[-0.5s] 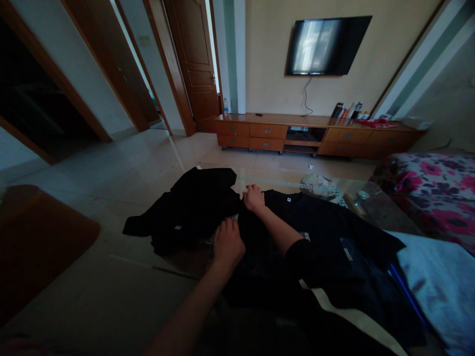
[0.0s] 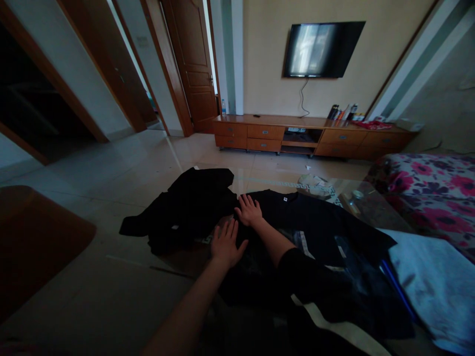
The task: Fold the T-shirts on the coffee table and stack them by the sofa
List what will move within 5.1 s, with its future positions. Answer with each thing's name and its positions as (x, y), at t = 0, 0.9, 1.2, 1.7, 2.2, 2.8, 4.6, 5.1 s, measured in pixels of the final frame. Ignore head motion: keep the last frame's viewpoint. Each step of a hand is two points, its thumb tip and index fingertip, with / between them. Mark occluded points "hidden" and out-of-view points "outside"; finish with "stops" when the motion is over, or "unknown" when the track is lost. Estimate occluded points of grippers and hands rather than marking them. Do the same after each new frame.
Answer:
black T-shirt with gray print: (304, 250) (297, 255) (297, 255) (295, 254) stops
left hand: (246, 240)/(239, 223) (256, 241)/(254, 225) stops
right hand: (236, 208)/(239, 197) (375, 233)/(393, 235) (378, 239)/(389, 239) (339, 215)/(333, 214) unknown

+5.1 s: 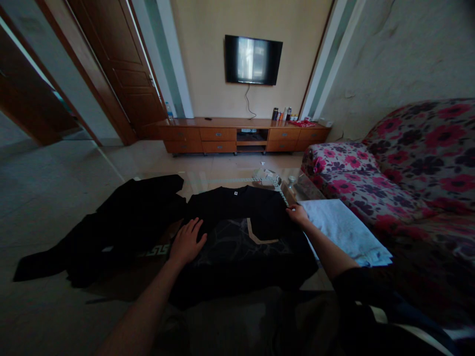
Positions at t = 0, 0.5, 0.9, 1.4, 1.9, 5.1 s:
left hand: (205, 234)/(203, 222) (205, 234)/(203, 222) (206, 235)/(203, 221) (208, 223)/(206, 212) (205, 224)/(201, 213) (182, 288)/(195, 255)
right hand: (288, 210)/(288, 210) (287, 210)/(291, 215) (273, 219)/(278, 208) (270, 207)/(276, 199) (270, 213)/(275, 202) (321, 255)/(308, 234)

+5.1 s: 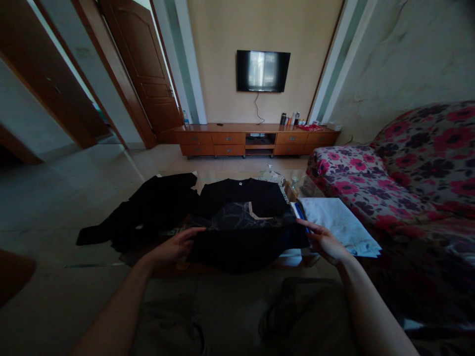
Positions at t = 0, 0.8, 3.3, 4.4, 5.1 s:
left hand: (196, 249)/(205, 230) (196, 229)/(194, 228) (164, 232)/(166, 231) (191, 223)/(197, 214) (204, 227)/(207, 217)
right hand: (305, 234)/(298, 220) (303, 223)/(305, 222) (309, 224)/(312, 222) (295, 218)/(289, 215) (277, 224)/(284, 215)

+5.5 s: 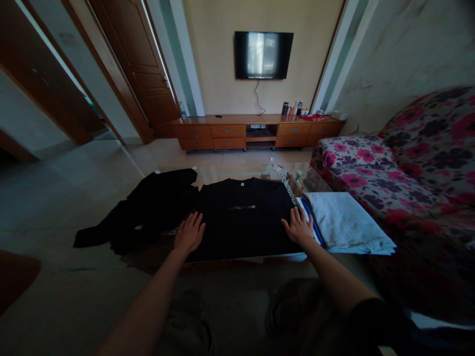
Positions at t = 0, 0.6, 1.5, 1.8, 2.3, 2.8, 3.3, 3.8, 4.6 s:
left hand: (204, 226)/(203, 216) (238, 229)/(238, 218) (213, 238)/(212, 224) (204, 240)/(200, 225) (210, 224)/(205, 212) (209, 227)/(201, 214) (207, 216)/(202, 208) (211, 202)/(207, 198) (210, 184)/(209, 183)
right hand: (284, 220)/(293, 210) (241, 232)/(243, 218) (273, 244)/(270, 226) (286, 237)/(286, 221) (283, 216)/(289, 204) (284, 220)/(290, 207) (282, 212)/(288, 202) (280, 197)/(284, 190) (280, 182)/(280, 181)

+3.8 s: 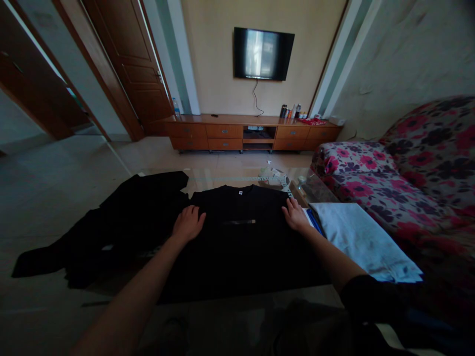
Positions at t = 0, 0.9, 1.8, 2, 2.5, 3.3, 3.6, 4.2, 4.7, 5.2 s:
black T-shirt with gray print: (241, 237) (241, 239) (246, 259) (245, 260) (248, 259) (248, 260) (247, 258) (247, 260) (246, 259) (244, 264)
left hand: (203, 214)/(198, 208) (202, 192)/(202, 190) (182, 284)/(198, 265) (202, 286)/(214, 270) (213, 279)/(221, 276) (219, 287)/(224, 276) (220, 283)/(222, 272) (225, 246)/(227, 237) (229, 241)/(225, 225) (233, 240)/(234, 225)
right hand: (284, 208)/(288, 200) (283, 190)/(283, 189) (311, 268)/(300, 253) (287, 284)/(278, 267) (284, 272)/(280, 270) (285, 276)/(278, 271) (287, 278)/(280, 264) (274, 237)/(273, 225) (257, 236)/(265, 218) (237, 241)/(241, 224)

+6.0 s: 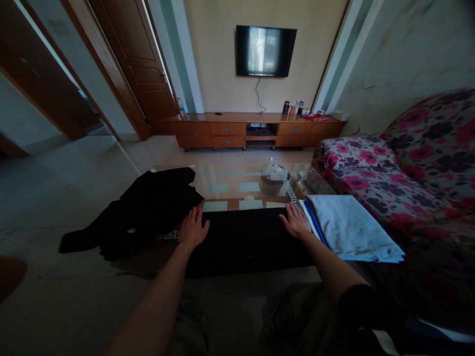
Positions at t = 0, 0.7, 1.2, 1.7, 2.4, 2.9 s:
left hand: (207, 221)/(200, 210) (211, 226)/(210, 214) (220, 227)/(218, 215) (221, 227)/(218, 215) (196, 227)/(187, 220) (198, 228)/(196, 227)
right hand: (282, 215)/(288, 204) (286, 214)/(297, 205) (277, 221)/(287, 209) (271, 225)/(281, 211) (284, 218)/(294, 207) (283, 218)/(291, 208)

